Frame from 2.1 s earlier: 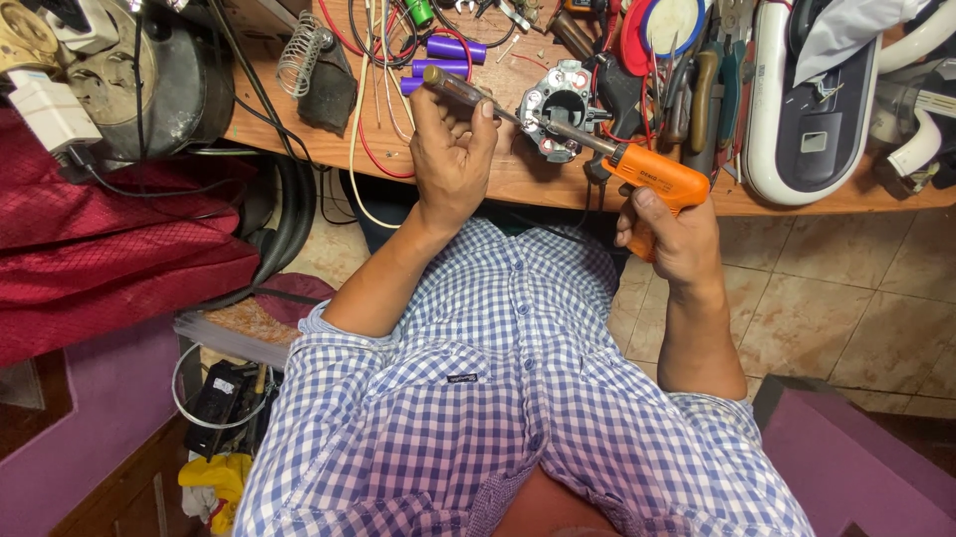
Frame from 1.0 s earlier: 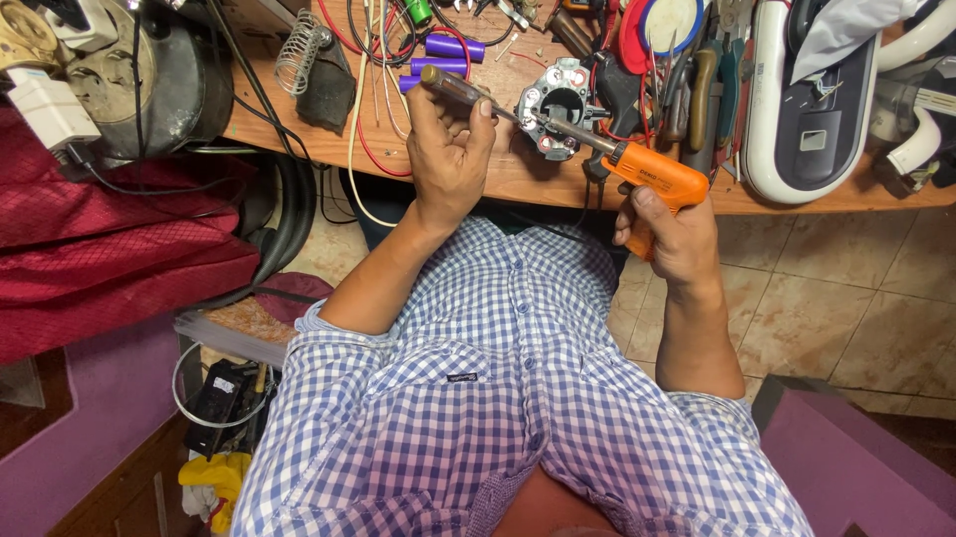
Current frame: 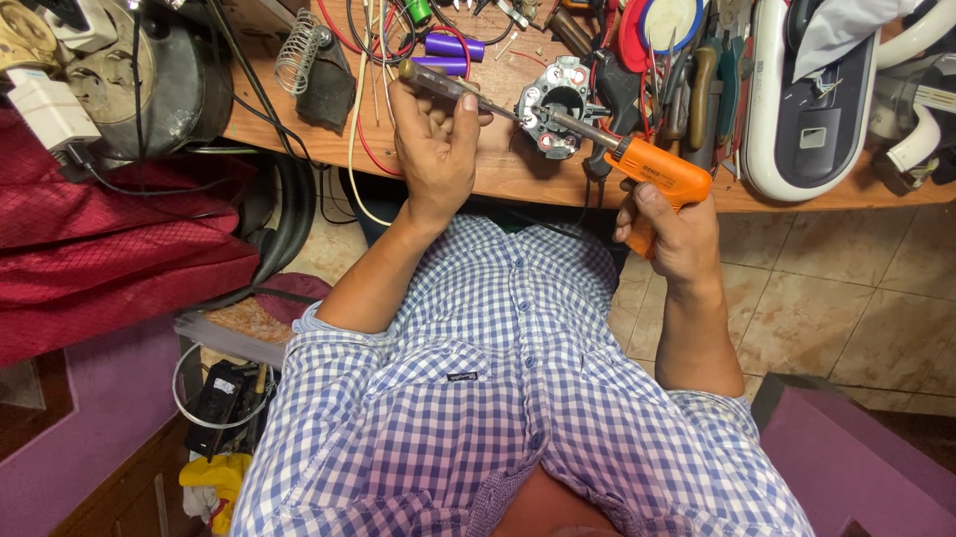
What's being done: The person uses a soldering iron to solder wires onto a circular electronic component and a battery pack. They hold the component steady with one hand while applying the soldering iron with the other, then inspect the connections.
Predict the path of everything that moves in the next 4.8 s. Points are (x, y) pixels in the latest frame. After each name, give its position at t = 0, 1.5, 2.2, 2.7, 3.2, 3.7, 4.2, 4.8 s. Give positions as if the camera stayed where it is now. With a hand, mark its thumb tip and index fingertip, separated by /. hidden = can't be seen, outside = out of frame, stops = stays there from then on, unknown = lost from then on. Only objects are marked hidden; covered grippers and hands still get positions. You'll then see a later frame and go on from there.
orange soldering gun: (654, 167) (651, 159) (662, 145) (666, 144) (666, 145) (661, 146) stops
clear-handled tester screwdriver: (457, 92) (483, 87) (489, 70) stops
round grey battery holder component: (560, 107) (560, 107) (553, 101) (551, 101) (539, 108) (540, 107) (539, 109) (534, 97)
left hand: (470, 102)/(445, 83) (487, 98)/(475, 77) (563, 157)/(490, 80) (580, 143)/(499, 72) (524, 147)/(485, 48) (522, 149)/(492, 44) (525, 152)/(497, 52) (561, 153)/(493, 69)
right hand: (643, 190)/(638, 171) (635, 186)/(638, 148) (643, 172)/(647, 139) (645, 172)/(651, 138) (645, 174)/(659, 129) (644, 174)/(645, 143) stops

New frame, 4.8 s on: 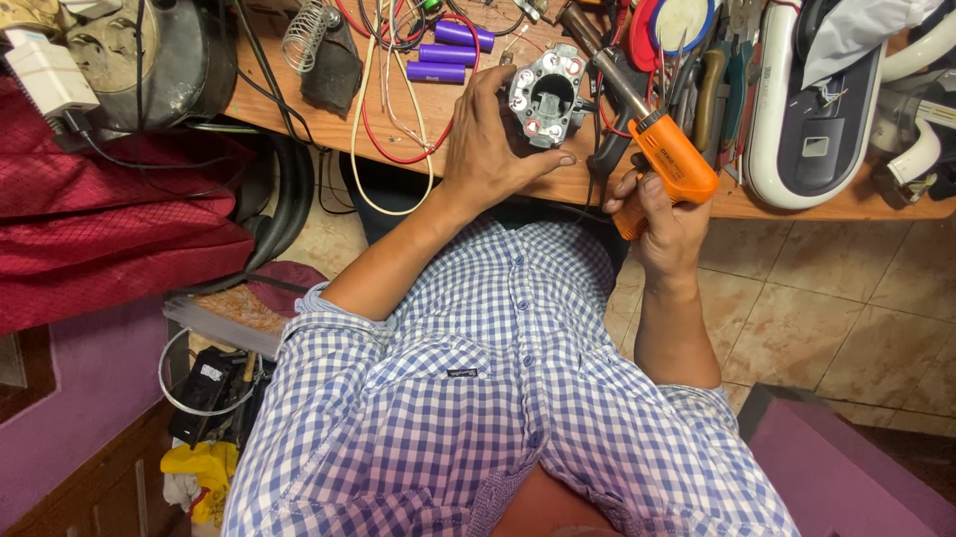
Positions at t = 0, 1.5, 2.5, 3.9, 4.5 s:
thin solder wire: (391, 104) (391, 104) (430, 142) (487, 138) (472, 147)
left hand: (569, 155)/(506, 66) (526, 133)/(522, 71) (424, 120)/(432, 117) (488, 129)/(503, 110) (479, 26)/(483, 6)

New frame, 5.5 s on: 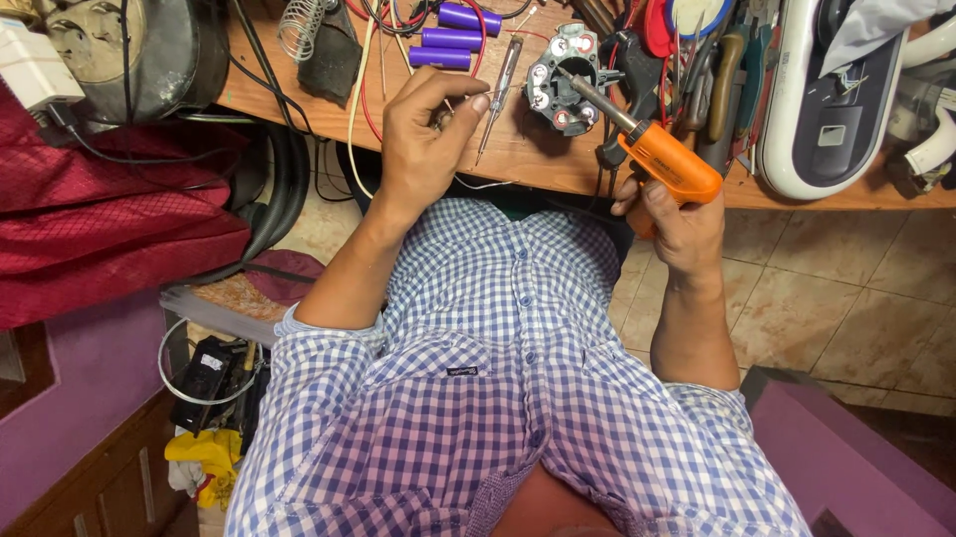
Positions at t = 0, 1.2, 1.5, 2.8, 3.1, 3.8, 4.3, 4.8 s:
orange soldering gun: (662, 155) (686, 103) (680, 103) (683, 99) stops
thin solder wire: (466, 179) (490, 192) stops
left hand: (481, 104)/(486, 90) (506, 118)/(508, 114) stops
right hand: (650, 185)/(652, 145) (688, 130)/(674, 113) (681, 128)/(665, 115) (686, 123)/(669, 111) stops

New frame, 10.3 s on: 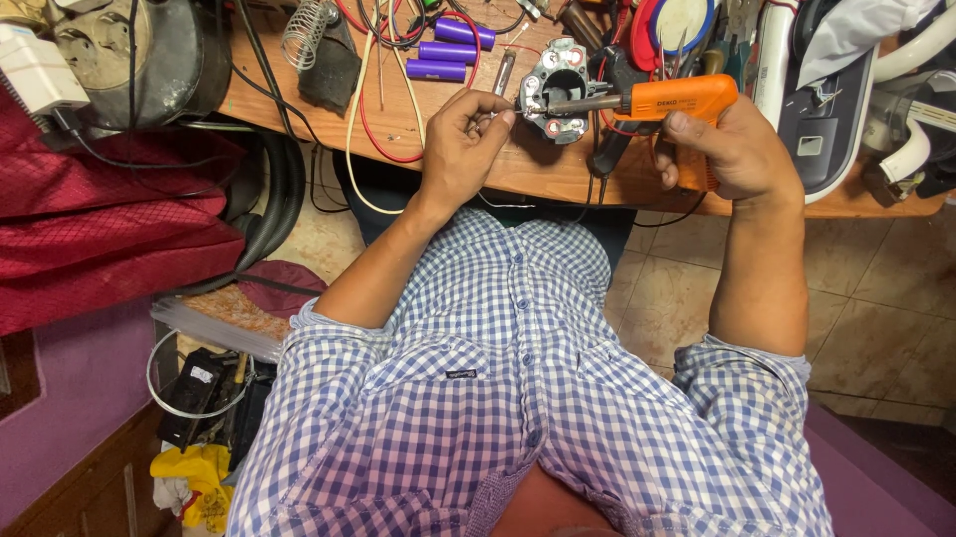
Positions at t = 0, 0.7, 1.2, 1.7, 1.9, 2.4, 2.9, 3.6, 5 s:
orange soldering gun: (668, 98) (670, 98) (670, 96) (692, 100) (698, 101) (730, 110) (701, 119) (678, 132) (669, 112)
thin solder wire: (488, 200) (488, 199) (489, 199) (481, 192) (476, 167) (419, 121) hidden hidden (410, 102)
left hand: (508, 121)/(511, 115) (508, 120)/(511, 115) (507, 121)/(510, 115) (481, 108)/(484, 101) (443, 66)/(447, 58) (358, 41)/(359, 26) (397, 67)/(388, 56) (460, 76)/(463, 63) (545, 138)/(497, 47)
right hand: (673, 124)/(660, 117) (673, 123)/(661, 115) (672, 122)/(659, 110) (695, 127)/(678, 102) (701, 126)/(671, 108) (740, 133)/(706, 97) (707, 145)/(682, 109) (676, 169)/(661, 118) (643, 153)/(655, 113)

